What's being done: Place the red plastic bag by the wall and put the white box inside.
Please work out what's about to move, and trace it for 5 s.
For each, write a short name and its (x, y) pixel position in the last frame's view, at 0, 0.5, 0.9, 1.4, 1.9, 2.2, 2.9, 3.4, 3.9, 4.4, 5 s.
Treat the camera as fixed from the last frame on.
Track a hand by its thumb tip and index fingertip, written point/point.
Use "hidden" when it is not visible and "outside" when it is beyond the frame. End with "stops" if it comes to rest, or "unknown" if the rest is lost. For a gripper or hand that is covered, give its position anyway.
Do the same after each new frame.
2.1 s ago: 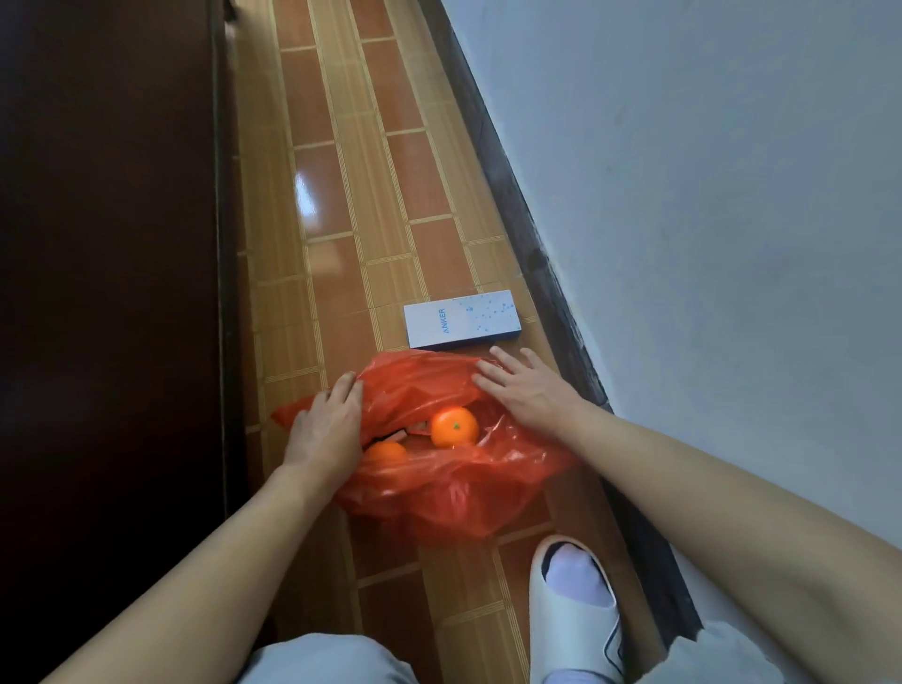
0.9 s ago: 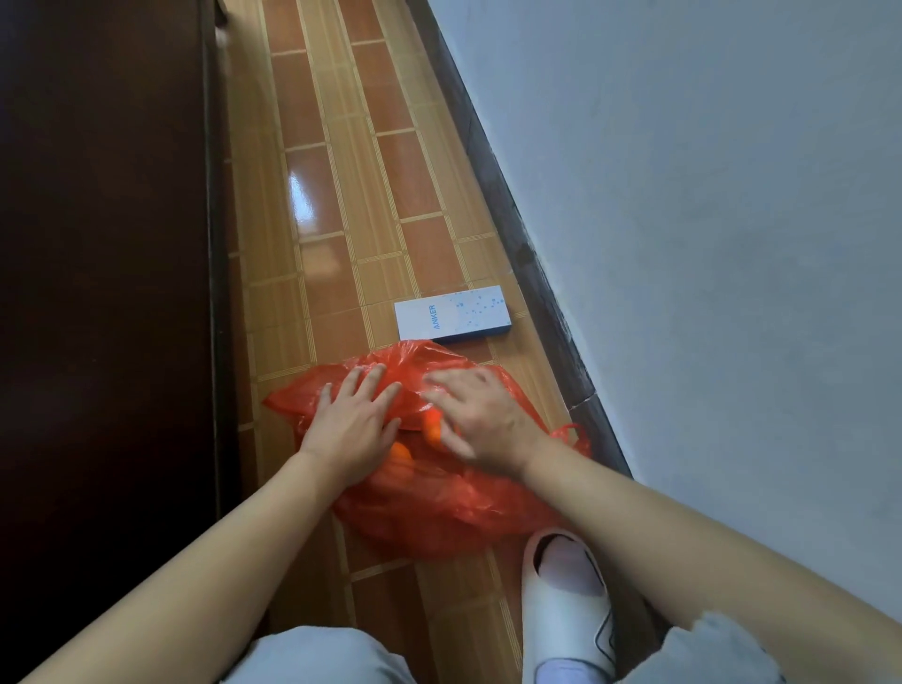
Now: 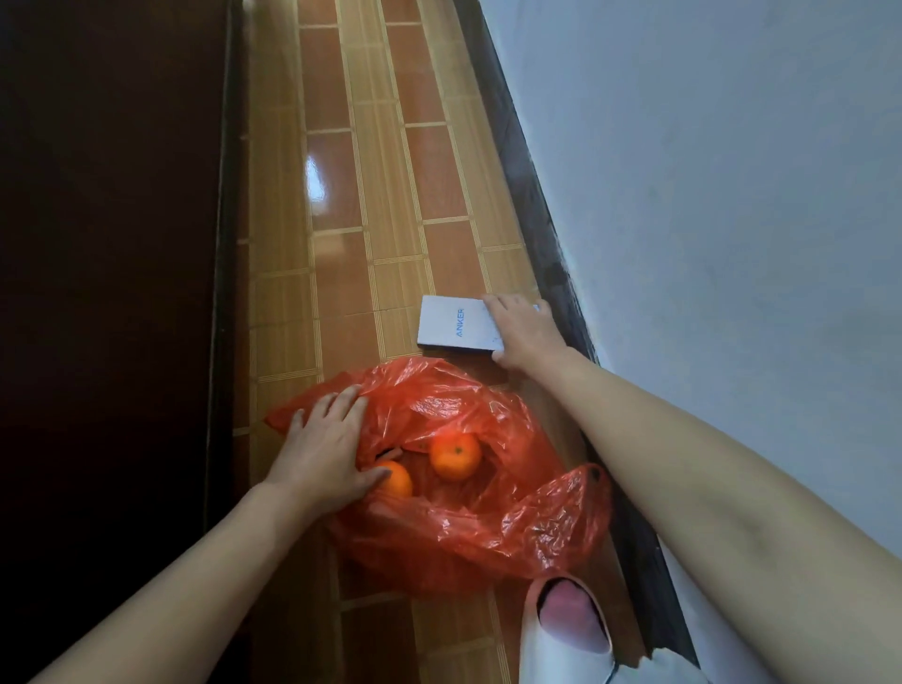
red plastic bag: (454, 477) (443, 490) (428, 492) (436, 480) (436, 477) (441, 481) (442, 469) (459, 604) hidden hidden hidden
white Anker box: (468, 324) (475, 398) (460, 482) (431, 443) (426, 471) (426, 471) (419, 466) (410, 604) hidden hidden hidden
left hand: (396, 461)/(363, 387) (385, 444)/(365, 393) (352, 450)/(373, 389) (349, 438)/(379, 382) (357, 440)/(383, 389) (400, 441)/(395, 399) (362, 403)/(361, 395) (171, 610)/(93, 653) unknown
right hand: (497, 355)/(490, 301) (509, 450)/(512, 375) (493, 511)/(479, 441) (462, 482)/(454, 413) (475, 480)/(481, 432) (533, 486)/(544, 414) (597, 451)/(584, 449) outside/(761, 583) unknown

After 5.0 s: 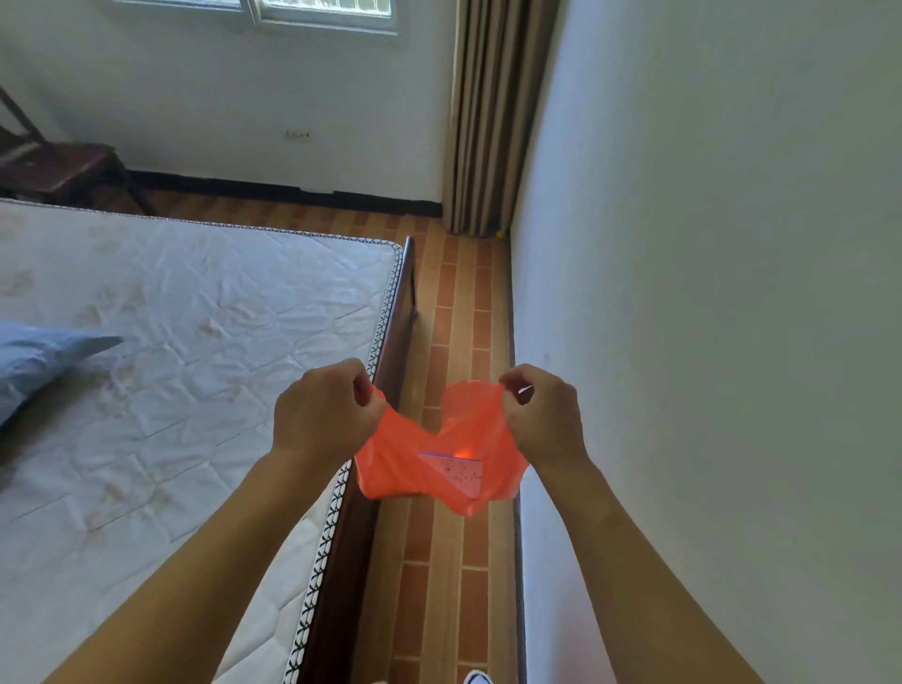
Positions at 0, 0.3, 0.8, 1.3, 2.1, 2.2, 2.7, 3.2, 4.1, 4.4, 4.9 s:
red plastic bag: (443, 451) (427, 389) (426, 298) (443, 228) (456, 135) (452, 122) (438, 103) (460, 94) (466, 90) (463, 107) (462, 147)
white Anker box: (454, 472) (444, 406) (421, 315) (439, 244) (453, 152) (450, 139) (436, 119) (459, 115) (460, 111) (455, 128) (458, 168)
left hand: (375, 394)/(368, 396) (374, 325)/(371, 325) (385, 235)/(382, 234) (410, 175)/(407, 174) (427, 96)/(425, 97) (424, 87)/(421, 87) (413, 80)/(411, 79) (432, 65)/(431, 65) (436, 80)/(434, 78) (434, 97)/(432, 95) (437, 143)/(435, 140)
right hand: (510, 390)/(499, 384) (505, 324)/(495, 317) (502, 242)/(494, 237) (505, 184)/(498, 182) (504, 102)/(499, 101) (501, 92)/(496, 90) (486, 75)/(480, 73) (493, 64)/(486, 61) (501, 83)/(496, 81) (491, 102)/(488, 100) (486, 148)/(482, 144)

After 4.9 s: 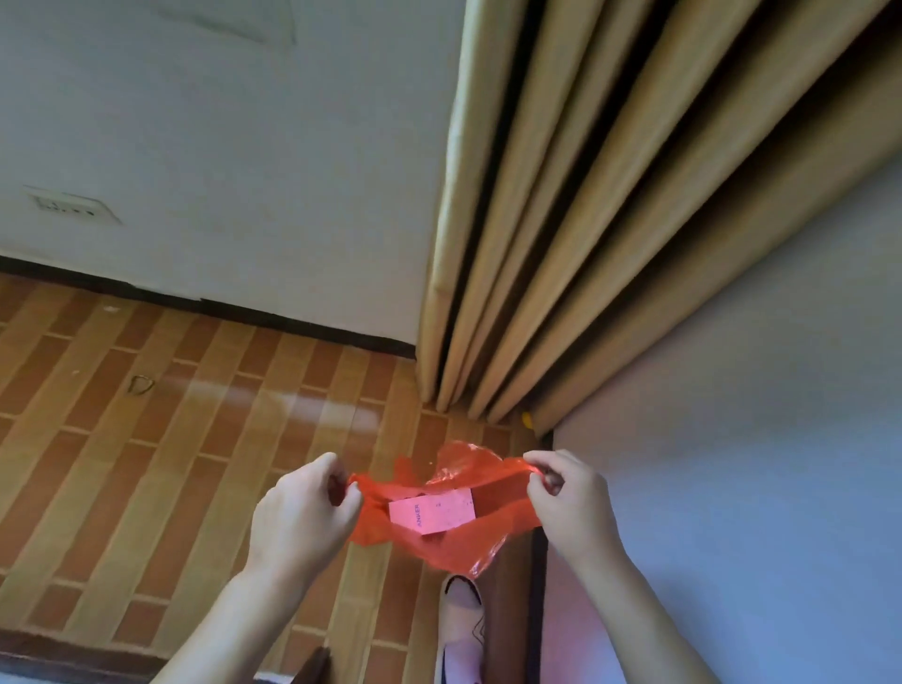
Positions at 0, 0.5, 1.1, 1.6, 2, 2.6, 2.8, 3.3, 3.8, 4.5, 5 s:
red plastic bag: (448, 505) (435, 482) (418, 488) (417, 481) (418, 487) (428, 480) (431, 486) (428, 498) (420, 490) (423, 482) (424, 491)
white Anker box: (433, 511) (417, 478) (423, 487) stops
left hand: (352, 485)/(341, 495) (379, 460)/(372, 466) (390, 458)/(405, 423) (374, 487)/(375, 468) (386, 463)/(357, 438) (398, 490)/(399, 462) (395, 503)/(397, 489) (423, 491)/(404, 493) (402, 483)/(401, 455) (407, 477)/(395, 447) (399, 491)/(406, 465)
right hand: (536, 478)/(521, 460) (489, 468)/(485, 452) (449, 470)/(433, 435) (446, 492)/(426, 462) (435, 498)/(431, 464) (456, 501)/(442, 477) (460, 513)/(447, 490) (443, 499)/(444, 485) (445, 470)/(441, 445) (463, 475)/(457, 443) (420, 552)/(418, 521)

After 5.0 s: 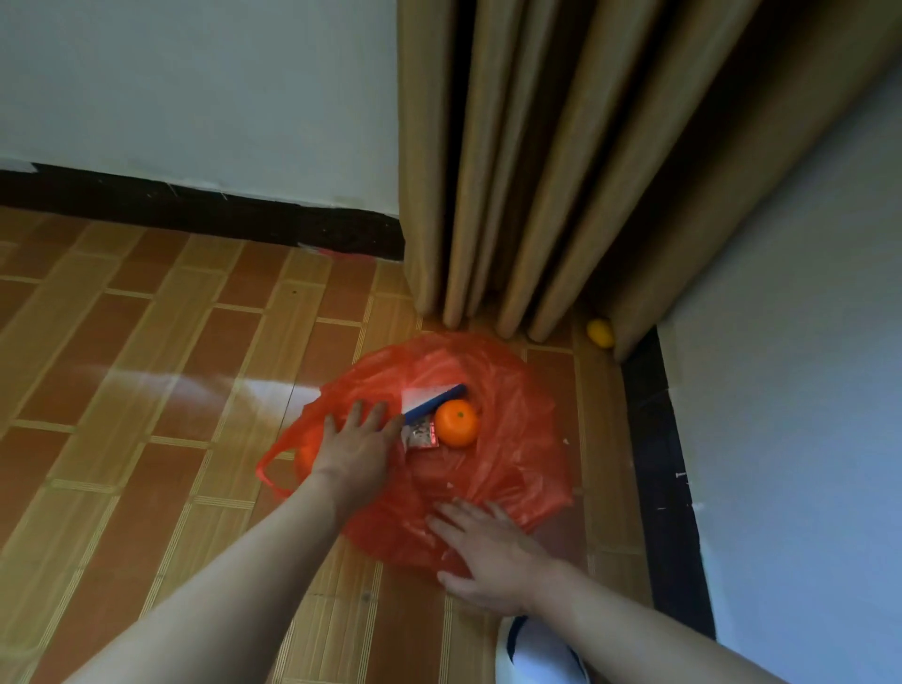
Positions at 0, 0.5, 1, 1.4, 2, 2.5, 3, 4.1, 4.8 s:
yellow lemon: (600, 333) (600, 333) (600, 333) (600, 333) (600, 333) (599, 327) hidden (489, 432) (425, 469)
left hand: (389, 454)/(400, 407) (409, 438)/(405, 392) (410, 480)/(394, 399) (427, 462)/(441, 429) (414, 466)/(414, 436) (477, 415)/(472, 375) (445, 430)/(444, 386) (400, 445)/(393, 415) (358, 452)/(329, 398)
right hand: (441, 572)/(430, 511) (461, 481)/(449, 433) (516, 447)/(518, 398) (484, 473)/(471, 441) (532, 461)/(516, 431) (574, 376)/(575, 332) (593, 356)/(584, 331) (489, 457)/(483, 407) (471, 497)/(468, 457)

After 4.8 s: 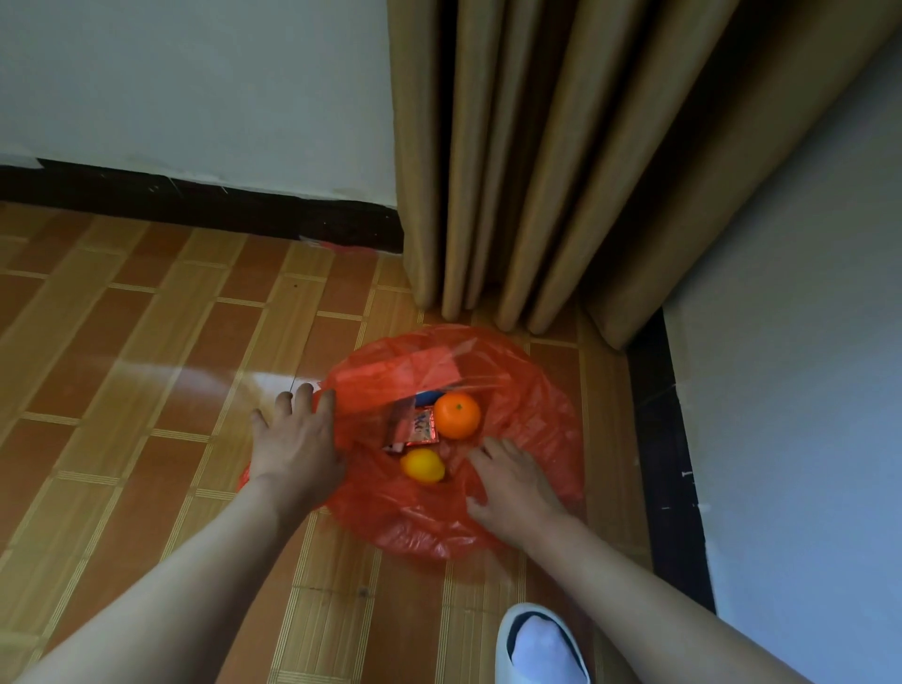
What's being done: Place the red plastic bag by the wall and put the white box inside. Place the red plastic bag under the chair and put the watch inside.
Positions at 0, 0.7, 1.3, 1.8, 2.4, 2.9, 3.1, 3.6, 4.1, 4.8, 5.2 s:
red plastic bag: (444, 440) (439, 444) (419, 413) hidden hidden hidden hidden hidden hidden hidden hidden
white Anker box: (420, 378) (420, 378) (430, 370) (357, 311) hidden hidden hidden hidden hidden hidden hidden
left hand: (353, 447)/(325, 392) (276, 464)/(285, 460) (341, 357)/(327, 357) unknown
right hand: (469, 493)/(466, 453) (481, 470)/(488, 471) (475, 333)/(479, 337) outside unknown

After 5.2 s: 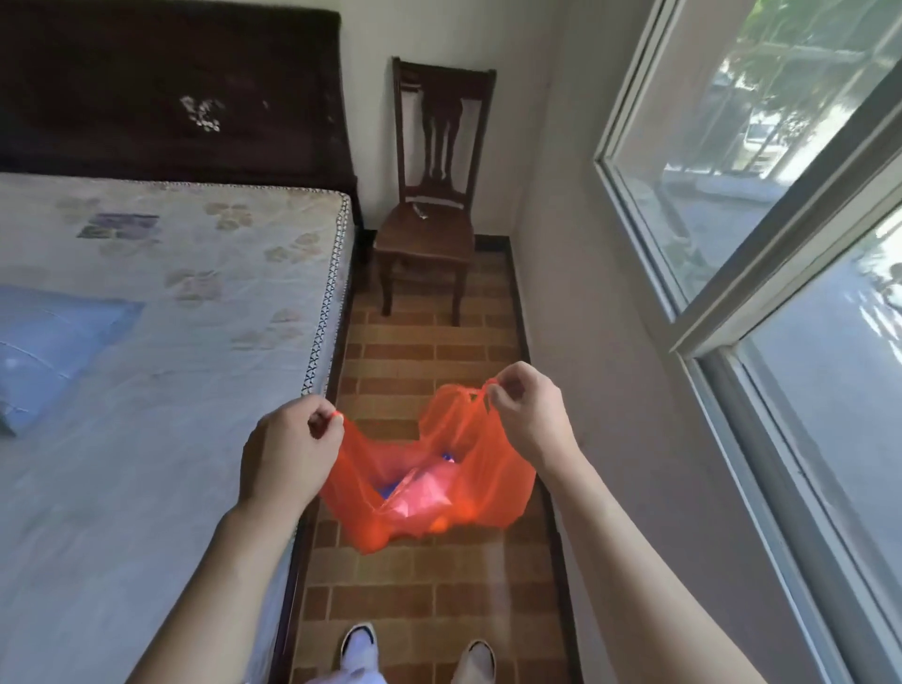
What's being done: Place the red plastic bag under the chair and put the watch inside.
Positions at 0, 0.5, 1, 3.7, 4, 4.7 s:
red plastic bag: (430, 472) (384, 413) (392, 374) (410, 458) stops
white Anker box: (420, 488) (378, 432) (383, 388) hidden (417, 450) (417, 450)
yellow lemon: hidden (373, 447) (387, 390) hidden hidden hidden
left hand: (336, 419)/(335, 427) (313, 378)/(310, 383) (331, 369)/(330, 368) unknown
right hand: (496, 388)/(495, 392) (455, 357)/(453, 359) (441, 348)/(444, 351) (407, 473)/(407, 446) (419, 478)/(422, 457) (422, 462)/(425, 445)

